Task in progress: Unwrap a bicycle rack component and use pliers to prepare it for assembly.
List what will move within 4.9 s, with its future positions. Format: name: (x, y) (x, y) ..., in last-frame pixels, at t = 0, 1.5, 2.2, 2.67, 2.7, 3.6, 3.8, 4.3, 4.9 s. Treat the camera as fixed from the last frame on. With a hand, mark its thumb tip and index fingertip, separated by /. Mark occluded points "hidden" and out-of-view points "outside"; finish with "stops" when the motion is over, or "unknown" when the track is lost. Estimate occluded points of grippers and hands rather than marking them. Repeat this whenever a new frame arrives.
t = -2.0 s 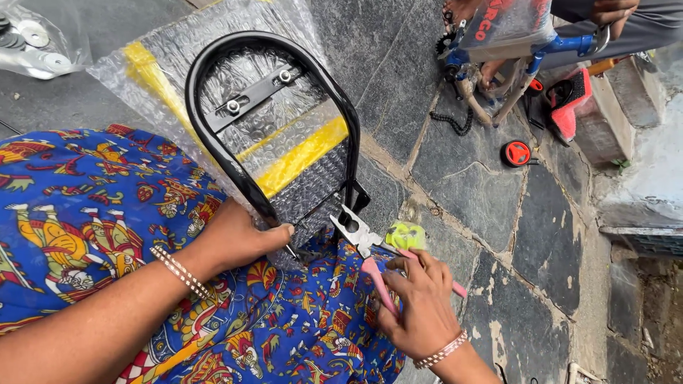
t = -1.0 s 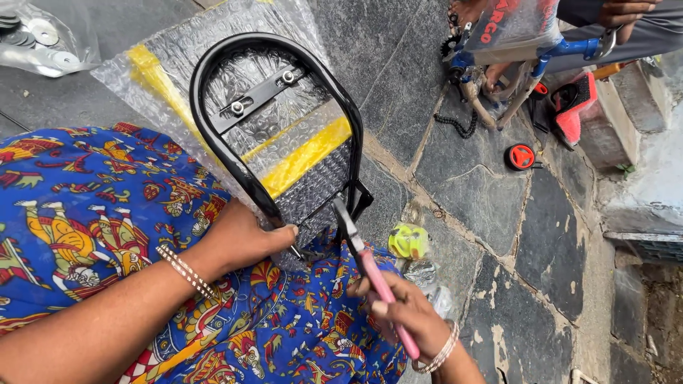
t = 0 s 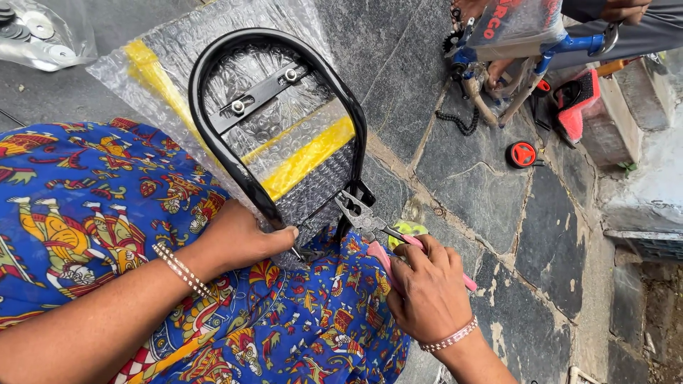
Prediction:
black bicycle rack with bubble-wrapped yellow seat: (269, 128) (275, 133) (270, 130) (274, 129) (274, 129) (274, 133) (271, 130) (276, 133) (284, 135)
pink-handled pliers: (386, 239) (389, 245) (378, 270) (391, 244) (391, 243) (388, 237) (383, 237) (342, 287) (377, 266)
right hand: (395, 291)/(395, 263) (395, 289)/(393, 258) (389, 319)/(401, 314) (400, 292)/(403, 270) (400, 290)/(403, 267) (403, 279)/(401, 253) (394, 289)/(394, 266) (371, 329)/(353, 316) (375, 318)/(381, 296)

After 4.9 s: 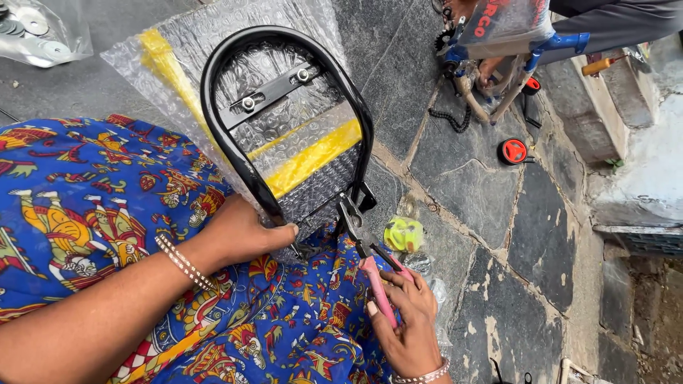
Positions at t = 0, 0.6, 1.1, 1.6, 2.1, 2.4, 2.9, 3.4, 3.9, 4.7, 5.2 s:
black bicycle rack with bubble-wrapped yellow seat: (280, 128) (280, 128) (286, 129) (281, 126) (283, 129) (281, 130) (290, 141) (338, 135) outside (390, 149) (398, 182)
pink-handled pliers: (374, 258) (377, 248) (379, 254) (382, 263) (384, 243) (380, 242) (375, 266) (371, 284) (446, 290) (413, 297) (411, 302)
left hand: (292, 230)/(295, 200) (297, 236)/(300, 198) (297, 239)/(304, 201) (294, 233)/(296, 195) (299, 237)/(301, 196) (298, 237)/(303, 196) (283, 252)/(302, 215) (298, 151)/(325, 147) (366, 53)/(378, 20) (361, 223)/(363, 190) (370, 247)/(371, 207)
right hand: (372, 309)/(377, 288) (382, 299)/(390, 274) (402, 293)/(386, 290) (381, 321)/(381, 299) (390, 294)/(392, 269) (387, 298)/(391, 278) (385, 323)/(376, 309) (380, 334)/(375, 320) (386, 329)/(386, 320) (399, 358)/(410, 337) (399, 370)/(409, 341)

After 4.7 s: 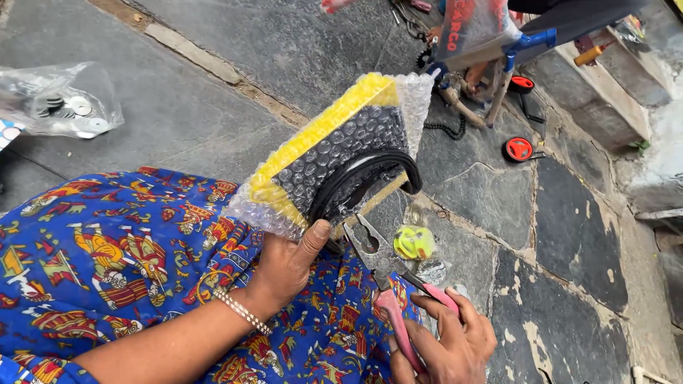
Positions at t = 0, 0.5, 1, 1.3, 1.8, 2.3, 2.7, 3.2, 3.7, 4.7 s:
black bicycle rack with bubble-wrapped yellow seat: (341, 162) (358, 188) (361, 196) (360, 197) (360, 203) (357, 203) (364, 195) (361, 186) (357, 187) (354, 187)
pink-handled pliers: (395, 286) (397, 292) (385, 322) (407, 305) (400, 302) (389, 327) (400, 330) (406, 346) stops
left hand: (328, 226)/(330, 200) (343, 246)/(342, 214) (345, 254)/(338, 217) (346, 253)/(340, 217) (349, 254)/(341, 217) (347, 254)/(338, 218) (346, 246)/(334, 210) (338, 235)/(325, 205) (340, 242)/(334, 211) (332, 240)/(326, 206)
right hand: (397, 347)/(403, 325) (401, 360)/(405, 331) outside/(382, 375) (403, 371)/(410, 349) (408, 369)/(410, 341) outside/(394, 379) (388, 364)/(395, 353) (351, 243)/(355, 226) (345, 235)/(354, 229) (337, 245)/(346, 229)

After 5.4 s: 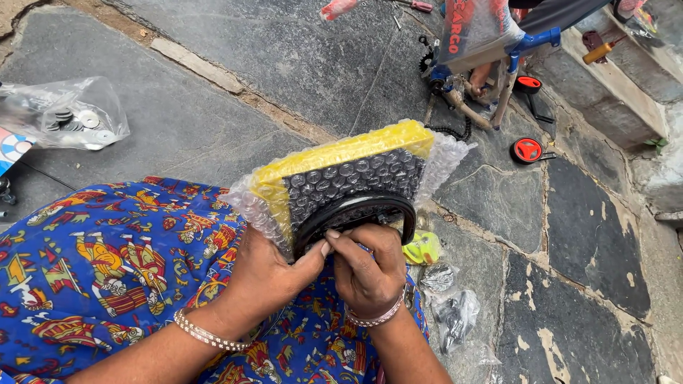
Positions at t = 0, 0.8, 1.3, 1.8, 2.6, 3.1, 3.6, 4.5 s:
black bicycle rack with bubble-wrapped yellow seat: (344, 190) (349, 195) (353, 195) (354, 197) (355, 194) (355, 184) stops
left hand: (328, 246)/(324, 215) (328, 252)/(325, 221) (328, 252)/(323, 216) (330, 254)/(324, 216) (331, 251)/(322, 210) (326, 245)/(306, 194) (328, 241)/(295, 188) (322, 242)/(300, 201)
right hand: (338, 237)/(335, 232) (346, 249)/(335, 237) (344, 255)/(334, 237) (344, 252)/(332, 240) (348, 253)/(338, 231) (330, 241)/(342, 232) (336, 243)/(348, 234) (338, 239)/(351, 231)

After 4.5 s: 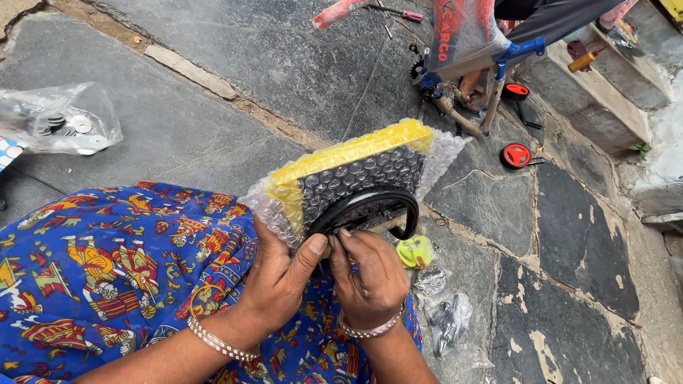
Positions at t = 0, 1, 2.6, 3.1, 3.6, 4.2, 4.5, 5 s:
black bicycle rack with bubble-wrapped yellow seat: (350, 186) (337, 197) (218, 234) (192, 249) (271, 192) (309, 189) (307, 184) (316, 182)
left hand: (318, 242)/(296, 202) (324, 231)/(318, 179) (283, 162)/(281, 157) (321, 181)/(318, 181) (252, 234)/(235, 203) (305, 230)/(284, 192) (307, 228)/(279, 192) (322, 229)/(288, 195)
right hand: (333, 239)/(346, 231) (327, 264)/(337, 246) (566, 95)/(556, 92) unknown

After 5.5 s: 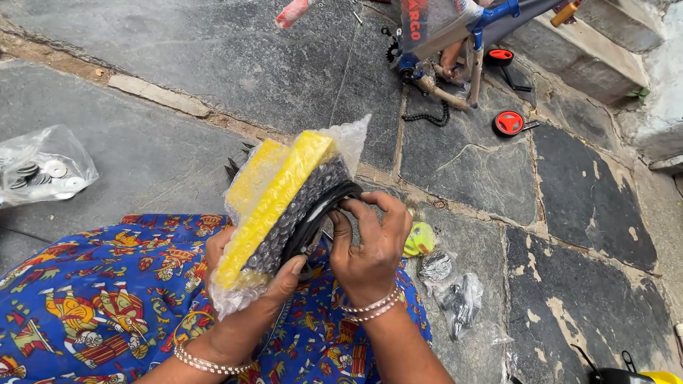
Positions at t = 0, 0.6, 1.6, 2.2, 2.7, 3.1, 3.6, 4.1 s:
black bicycle rack with bubble-wrapped yellow seat: (283, 208) (319, 244) (315, 255) (311, 251) (301, 243) (309, 257) (314, 252) (314, 252)
left hand: (300, 265)/(251, 232) (338, 296)/(318, 256) (333, 314)/(319, 270) (320, 310)/(303, 271) (320, 305)/(293, 264) (320, 312)/(301, 272) (326, 313)/(310, 269) (328, 313)/(312, 265)
right hand: (337, 212)/(348, 204) (370, 259)/(374, 253) (365, 265)/(353, 269) (360, 263)/(365, 264) (362, 247)/(354, 267) (360, 268)/(365, 266) (362, 268)/(356, 273) (371, 272)/(376, 276)

